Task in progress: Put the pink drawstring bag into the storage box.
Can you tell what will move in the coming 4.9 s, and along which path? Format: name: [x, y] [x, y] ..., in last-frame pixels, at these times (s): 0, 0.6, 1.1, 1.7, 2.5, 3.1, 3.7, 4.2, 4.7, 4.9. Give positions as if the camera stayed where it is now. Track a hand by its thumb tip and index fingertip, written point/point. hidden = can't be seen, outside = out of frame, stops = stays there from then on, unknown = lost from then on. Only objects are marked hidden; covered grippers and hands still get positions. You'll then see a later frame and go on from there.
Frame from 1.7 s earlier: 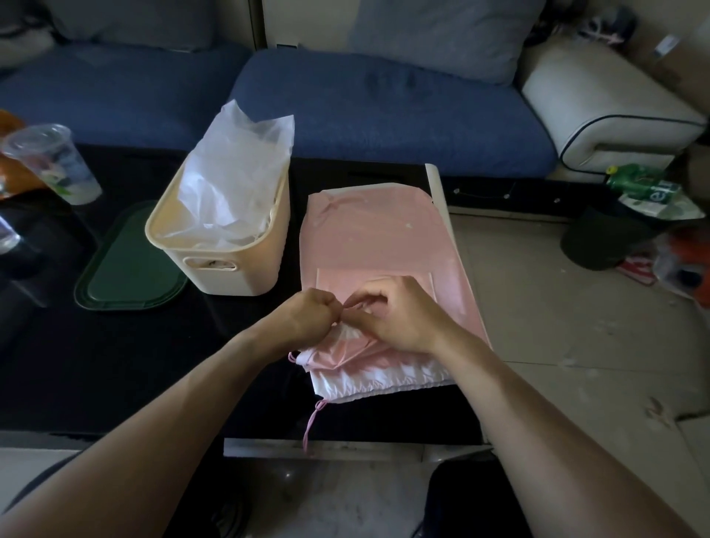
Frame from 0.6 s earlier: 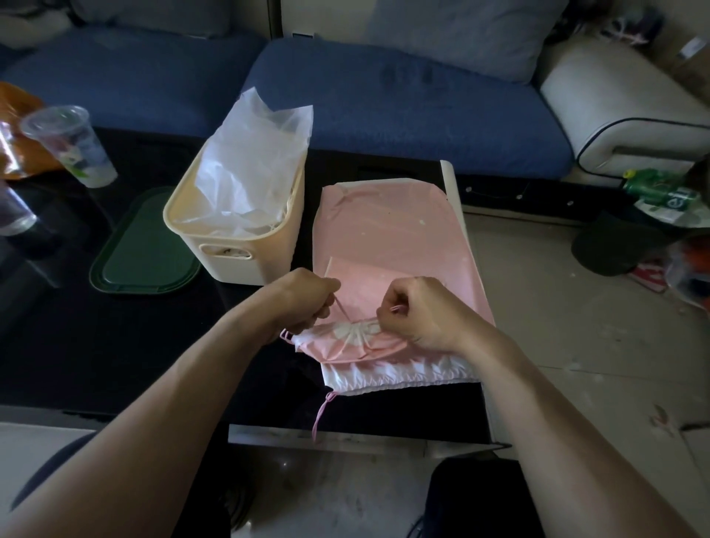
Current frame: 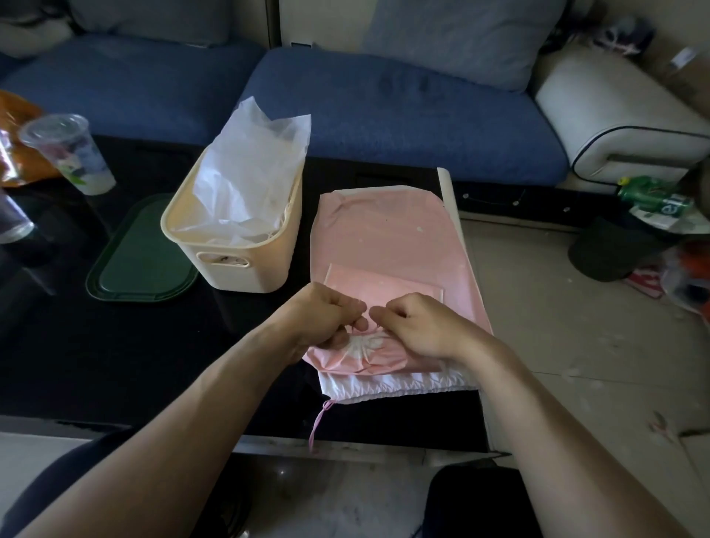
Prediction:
small pink drawstring bag: [373, 319] [384, 320] [382, 331] [383, 333] [384, 337] [383, 333] [379, 328] [377, 322] [374, 330] [373, 334]
left hand: [362, 306]/[362, 326] [372, 323]/[385, 331] [376, 313]/[384, 329] [373, 310]/[371, 332] [367, 306]/[381, 324] [359, 277]/[371, 290] [367, 305]/[369, 303] [365, 299]/[366, 296] [363, 292]/[367, 298] [361, 282]/[367, 295]
right hand: [368, 308]/[400, 333] [367, 300]/[373, 315] [396, 318]/[395, 316] [372, 320]/[374, 315] [379, 282]/[381, 288] [374, 302]/[381, 302] [373, 313]/[378, 315] [373, 311]/[377, 312] [373, 309]/[371, 296] [366, 306]/[372, 299]

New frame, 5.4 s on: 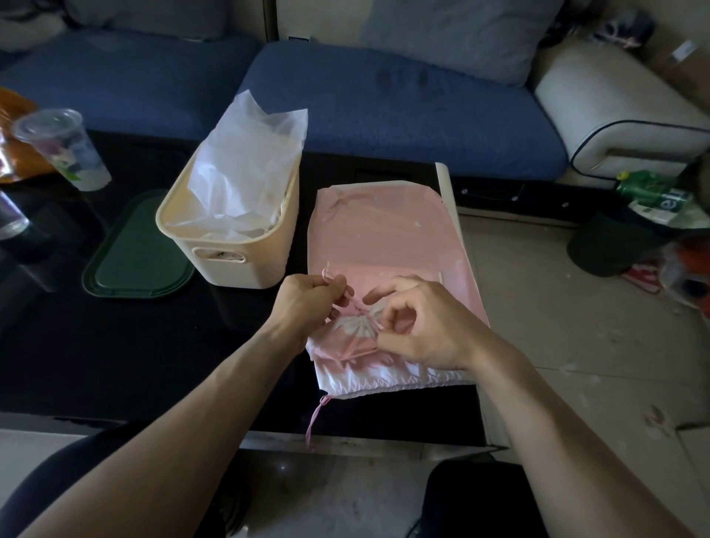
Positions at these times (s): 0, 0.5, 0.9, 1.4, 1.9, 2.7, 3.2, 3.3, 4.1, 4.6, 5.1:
small pink drawstring bag: [366, 314] [355, 318] [351, 322] [386, 343] [394, 338] [356, 249] [217, 104] [224, 130] [257, 212] [249, 201] [249, 206]
left hand: [342, 277]/[351, 297] [344, 265]/[353, 290] [335, 272]/[346, 296] [350, 295]/[322, 332] [380, 324]/[380, 296] [321, 240]/[321, 228] [213, 174]/[191, 129] [215, 185]/[184, 131] [254, 229]/[235, 190] [252, 230]/[233, 205] [268, 239]/[235, 193]
right hand: [375, 338]/[389, 344] [359, 326]/[358, 331] [364, 336]/[362, 343] [409, 275]/[410, 285] [404, 369]/[390, 308] [380, 238]/[386, 225] [246, 110]/[263, 126] [242, 130]/[276, 122] [247, 201]/[225, 173] [255, 202]/[240, 156] [236, 211]/[244, 192]

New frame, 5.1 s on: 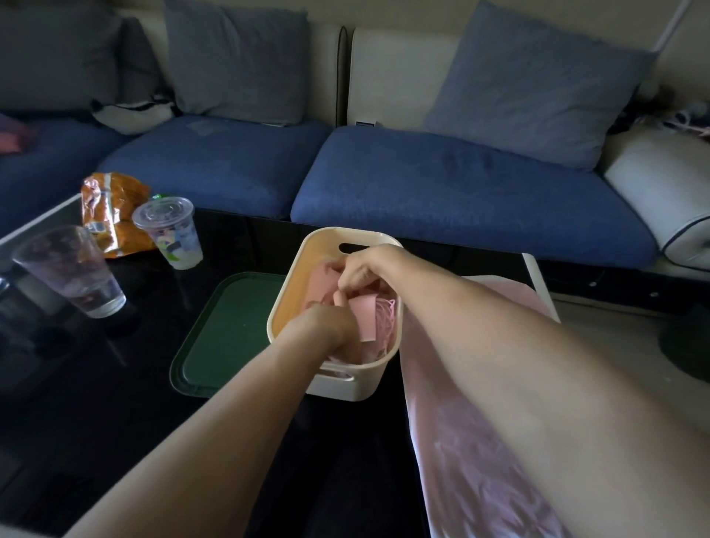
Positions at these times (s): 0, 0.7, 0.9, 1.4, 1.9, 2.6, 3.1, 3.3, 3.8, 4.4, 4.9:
large pink drawstring bag: [466, 433] [466, 433] [466, 433] [466, 433] [466, 433] [507, 406] [499, 351] [504, 351] [518, 368] [533, 372] [545, 375]
left hand: [369, 347]/[332, 290] [362, 318]/[350, 294] [374, 337]/[332, 292] [356, 312]/[340, 317] [439, 342]/[445, 331] outside/[466, 487] [423, 400]/[420, 426] [423, 395]/[414, 418] [438, 452]/[433, 411] [444, 425]/[421, 476] [470, 371]/[442, 414]
right hand: [335, 312]/[334, 283] [357, 297]/[348, 261] [370, 324]/[340, 264] [363, 325]/[347, 271] [456, 312]/[449, 280] outside/[496, 439] [556, 458]/[532, 421] [583, 433]/[580, 406] [666, 453]/[630, 433] [709, 439]/[709, 425] [668, 409]/[678, 435]

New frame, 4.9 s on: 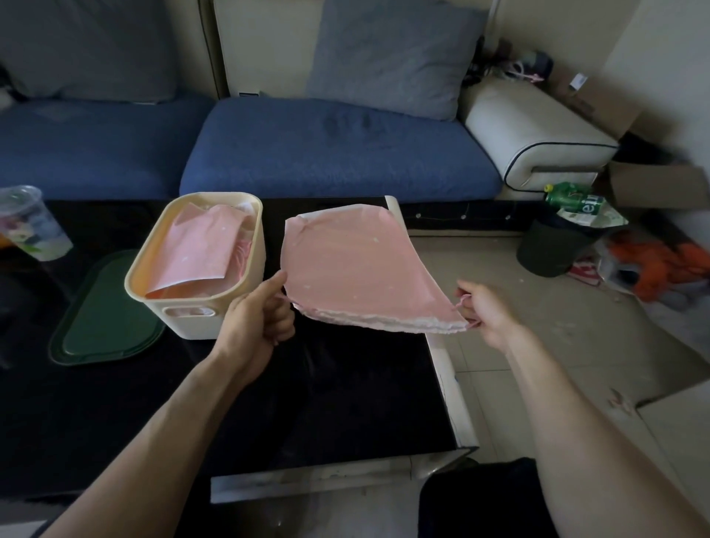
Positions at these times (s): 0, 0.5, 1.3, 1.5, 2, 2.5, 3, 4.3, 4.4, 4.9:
large pink drawstring bag: [358, 272] [354, 277] [345, 287] [344, 289] [352, 280] [360, 268] [369, 275] [360, 292] [359, 294] [352, 299]
left hand: [289, 275]/[263, 306] [315, 302]/[293, 328] [283, 334]/[273, 344] [293, 345]/[271, 364] [309, 344]/[287, 378] [304, 305]/[272, 328] [285, 314]/[272, 323] [305, 292]/[283, 314] [304, 292]/[282, 315] [330, 306]/[332, 306]
right hand: [455, 282]/[456, 296] [455, 274]/[447, 270] [430, 341]/[442, 349] [416, 325]/[463, 335] [449, 295]/[460, 304] [464, 266]/[484, 283] [502, 284]/[522, 291] [433, 295]/[426, 306] [423, 304]/[418, 317] [354, 310]/[349, 320]

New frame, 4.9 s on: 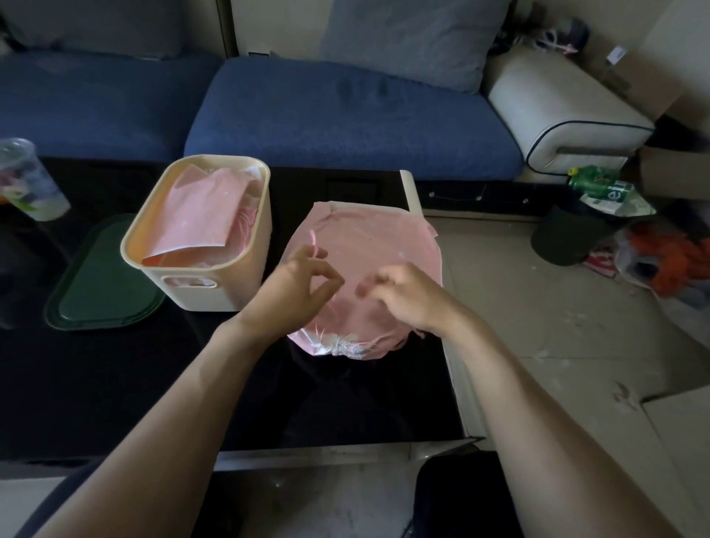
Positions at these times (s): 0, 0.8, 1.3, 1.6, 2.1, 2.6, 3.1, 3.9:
left hand: [339, 283]/[342, 284] [296, 271]/[304, 257] [330, 303]/[297, 325] [324, 339]/[307, 338] [341, 299]/[339, 312] [343, 309]/[337, 305] [341, 311]/[335, 312] [358, 295]/[351, 297]
right hand: [365, 290]/[359, 300] [367, 291]/[387, 279] [356, 321]/[386, 341] [355, 315]/[385, 326] [363, 323]/[376, 337] [368, 320]/[410, 344] [386, 335]/[402, 348] [365, 325]/[359, 342]

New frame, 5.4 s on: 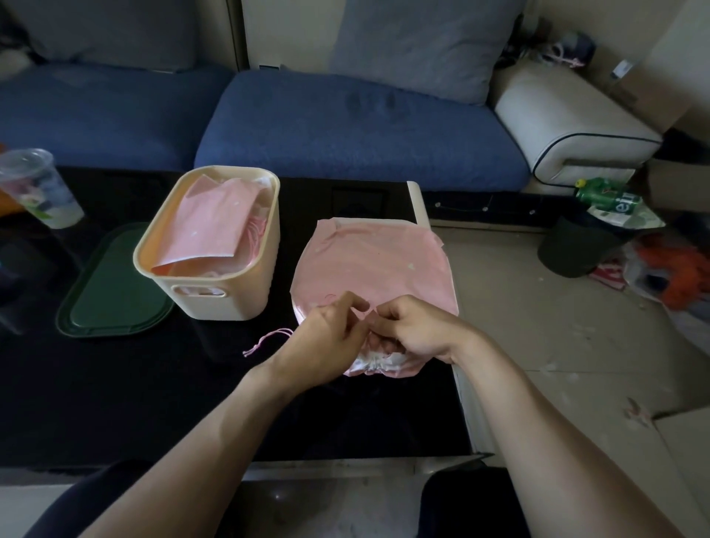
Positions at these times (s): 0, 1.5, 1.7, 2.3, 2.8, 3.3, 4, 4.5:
left hand: [366, 318]/[367, 307] [358, 317]/[372, 333] [358, 316]/[369, 332] [340, 316]/[340, 332] [347, 326]/[342, 348] [356, 306]/[341, 330] [329, 281]/[331, 287] [314, 311]/[312, 332]
right hand: [363, 312]/[372, 343] [350, 332]/[365, 320] [354, 337]/[365, 327] [439, 232]/[438, 259] [405, 295]/[393, 288] [364, 312]/[379, 335] [400, 292]/[410, 300] [403, 310]/[411, 318]

